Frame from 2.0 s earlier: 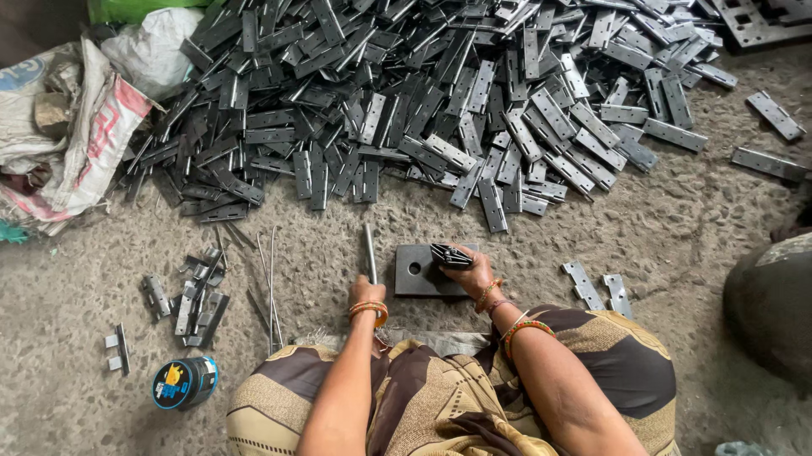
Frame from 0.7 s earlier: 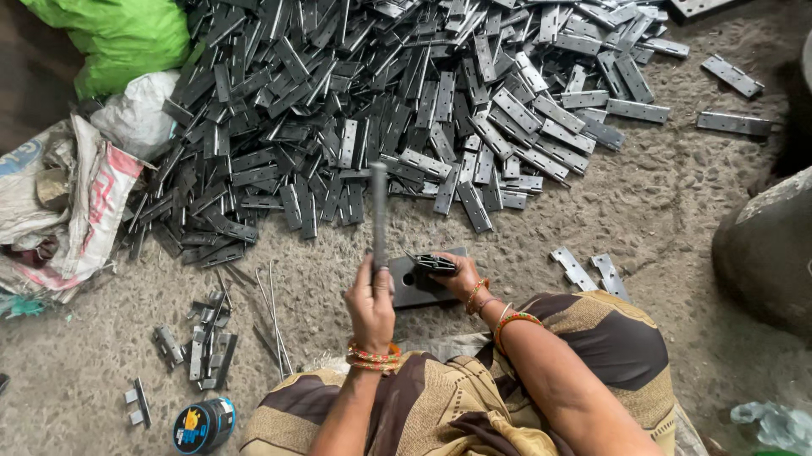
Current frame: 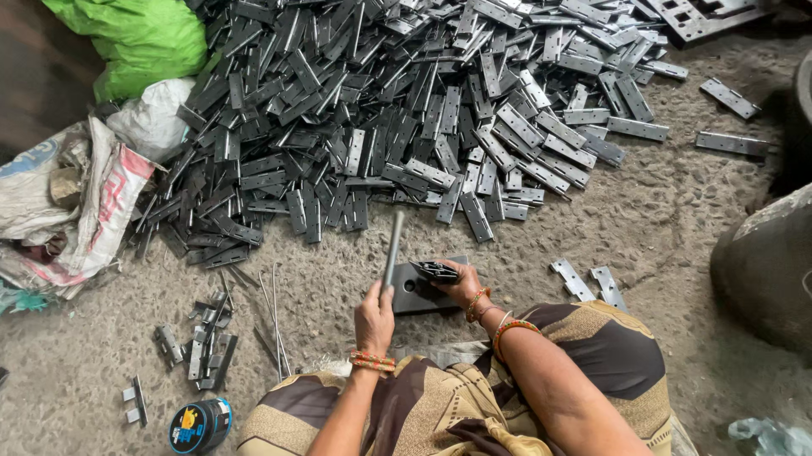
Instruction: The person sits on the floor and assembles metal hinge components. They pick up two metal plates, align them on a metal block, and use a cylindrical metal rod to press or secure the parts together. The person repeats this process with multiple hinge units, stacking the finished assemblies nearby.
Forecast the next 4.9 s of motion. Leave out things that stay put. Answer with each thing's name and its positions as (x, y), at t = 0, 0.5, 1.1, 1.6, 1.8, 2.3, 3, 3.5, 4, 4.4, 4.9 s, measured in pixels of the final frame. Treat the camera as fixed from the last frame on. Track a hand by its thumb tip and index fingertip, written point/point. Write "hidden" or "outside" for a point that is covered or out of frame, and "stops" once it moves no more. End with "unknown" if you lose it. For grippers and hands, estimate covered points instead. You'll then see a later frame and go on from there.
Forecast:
cylindrical metal rod: (393, 251) (436, 273) (434, 239) (353, 280) (354, 290) stops
stack of metal hinges: (436, 272) (438, 272) (441, 269) (440, 284) (436, 289) (430, 287) (496, 242) outside hidden hidden hidden
left hand: (388, 287)/(387, 281) (427, 299)/(419, 287) (414, 286)/(407, 273) (358, 299)/(356, 306) (354, 307)/(349, 311) (420, 298)/(413, 284) (401, 274)/(429, 279) (405, 269)/(421, 278) (410, 268)/(424, 278) (410, 273)/(425, 282) (423, 270)/(434, 279)
right hand: (433, 283)/(430, 265) (435, 283)/(432, 264) (432, 282)/(429, 263) (433, 296)/(434, 276) (430, 300)/(431, 276) (424, 302)/(430, 294) (492, 211)/(499, 210) outside unknown

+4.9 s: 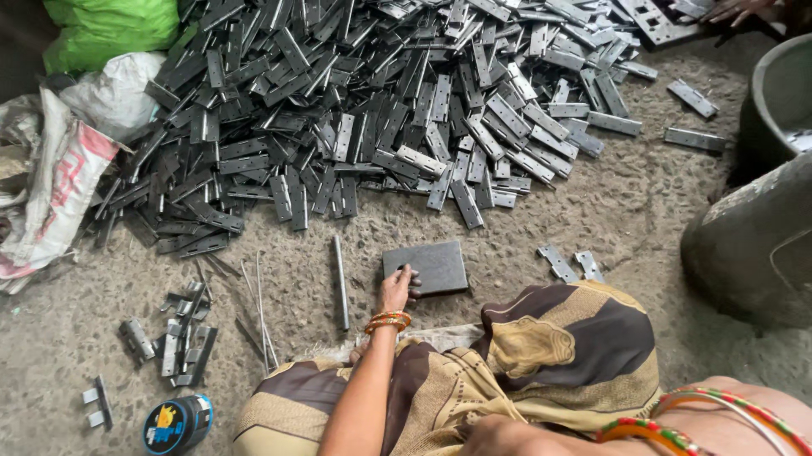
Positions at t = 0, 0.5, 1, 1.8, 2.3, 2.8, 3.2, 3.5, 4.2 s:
steel hinge: (467, 204) (467, 204) (467, 204) (421, 196) (386, 240) (419, 232) (407, 235) (411, 243) (418, 264)
left hand: (402, 263)/(412, 271) (409, 265)/(413, 273) (447, 226)/(432, 222) (421, 205)/(423, 204) (382, 258)/(372, 247) (420, 255)/(410, 253) (392, 256)/(393, 263) (394, 261)/(401, 263) (338, 218)/(313, 209)
right hand: (492, 444)/(476, 452) (516, 345)/(499, 351) (495, 194)/(495, 182) (456, 206)/(459, 196) (419, 254)/(421, 244) (413, 232)/(414, 239) (412, 237)/(410, 236) (416, 247)/(411, 243) (428, 265)/(432, 254)

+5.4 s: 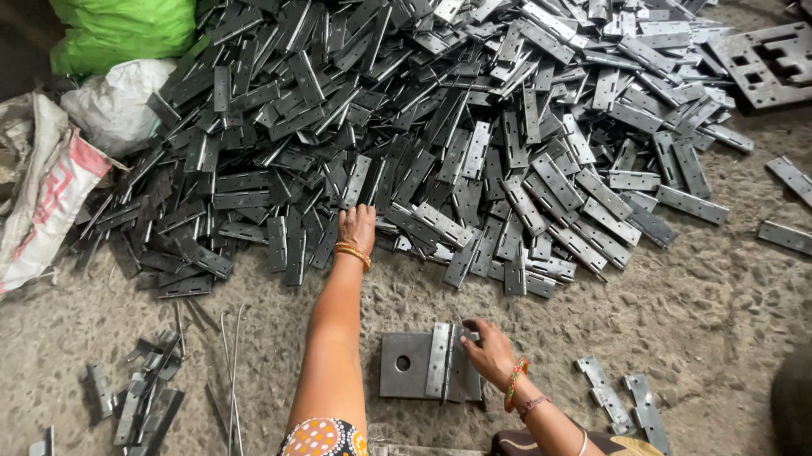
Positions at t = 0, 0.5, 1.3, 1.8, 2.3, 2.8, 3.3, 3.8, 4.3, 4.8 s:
steel hinge: (372, 222) (375, 271) (391, 346) (434, 335) (429, 353) stops
steel hinge: hidden hidden hidden hidden hidden hidden hidden (407, 240) (428, 254) (357, 295)
left hand: (367, 218)/(368, 214) (366, 267)/(365, 264) (384, 362)/(373, 353) (423, 349)/(417, 344) (411, 347)/(419, 345) (416, 361)/(407, 353) (409, 301)/(405, 288) (418, 249)/(426, 240) (428, 276)/(428, 274) (355, 305)/(349, 307)
right hand: (463, 337)/(466, 323) (459, 331)/(462, 317) (447, 327)/(448, 314) (432, 334)/(432, 323) (438, 342)/(434, 328) (451, 344)/(458, 325) (453, 333)/(458, 315) (454, 334)/(456, 317) (454, 333)/(456, 316) (449, 330)/(450, 314)

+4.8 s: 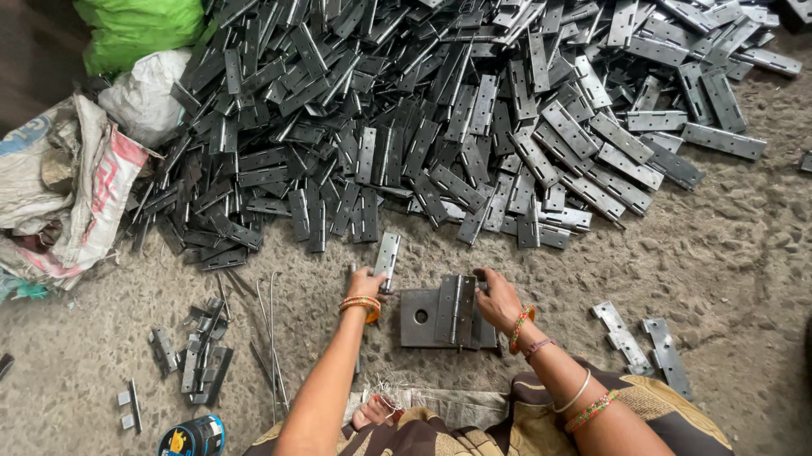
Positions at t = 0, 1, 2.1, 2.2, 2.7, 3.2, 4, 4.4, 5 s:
steel hinge: (386, 260) (418, 284) (450, 297) (459, 303) (460, 306) (460, 306) (460, 306) (460, 306) hidden
steel hinge: (429, 200) (429, 200) (429, 200) (429, 200) (429, 200) (430, 194) (371, 240) (411, 288) (470, 283)
left hand: (385, 270)/(379, 272) (414, 313)/(405, 303) (434, 302)/(442, 301) (444, 313)/(441, 305) (432, 257)/(425, 253) (453, 210)/(422, 192) (371, 255)/(375, 250) (404, 298)/(393, 294) (470, 304)/(460, 296)
right hand: (476, 287)/(477, 271) (466, 283)/(467, 268) (455, 294)/(458, 283) (462, 300)/(470, 281) (481, 291)/(488, 270) (479, 284)/(485, 267) (481, 281)/(480, 265) (476, 282)/(476, 267) (465, 271)/(472, 272)

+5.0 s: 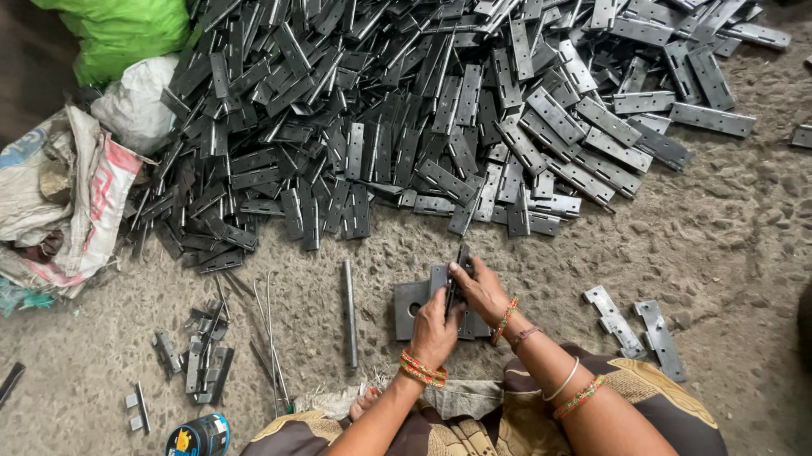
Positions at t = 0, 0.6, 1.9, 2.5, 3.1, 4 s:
steel hinge: (457, 279) (456, 266) (449, 331) hidden hidden hidden
stack of metal hinges: hidden hidden hidden (482, 298) (498, 299) (452, 299)
left hand: (456, 299)/(447, 291) (450, 291)/(440, 274) (456, 344)/(452, 320) (461, 309)/(447, 302) (489, 318)/(471, 299) (450, 310)/(437, 288)
right hand: (451, 266)/(459, 268) (466, 257)/(462, 259) (510, 286)/(507, 285) (512, 278)/(517, 286) (484, 300)/(508, 300) (445, 317)/(454, 288)

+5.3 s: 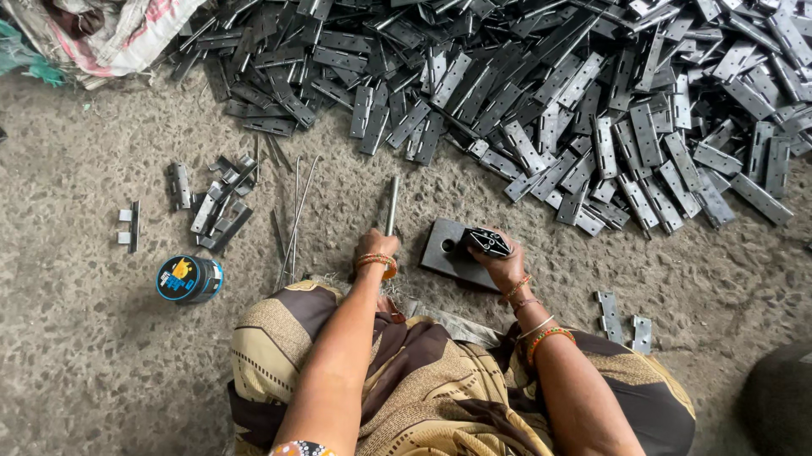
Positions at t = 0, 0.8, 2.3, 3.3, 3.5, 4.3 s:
cylindrical metal rod: (391, 213) (479, 247) (508, 223) (488, 243) (472, 218) (470, 235)
left hand: (390, 241)/(382, 242) (461, 271)/(454, 267) (475, 255)/(470, 244) (467, 274)/(460, 265) (457, 247)/(452, 243) (455, 256)/(449, 248)

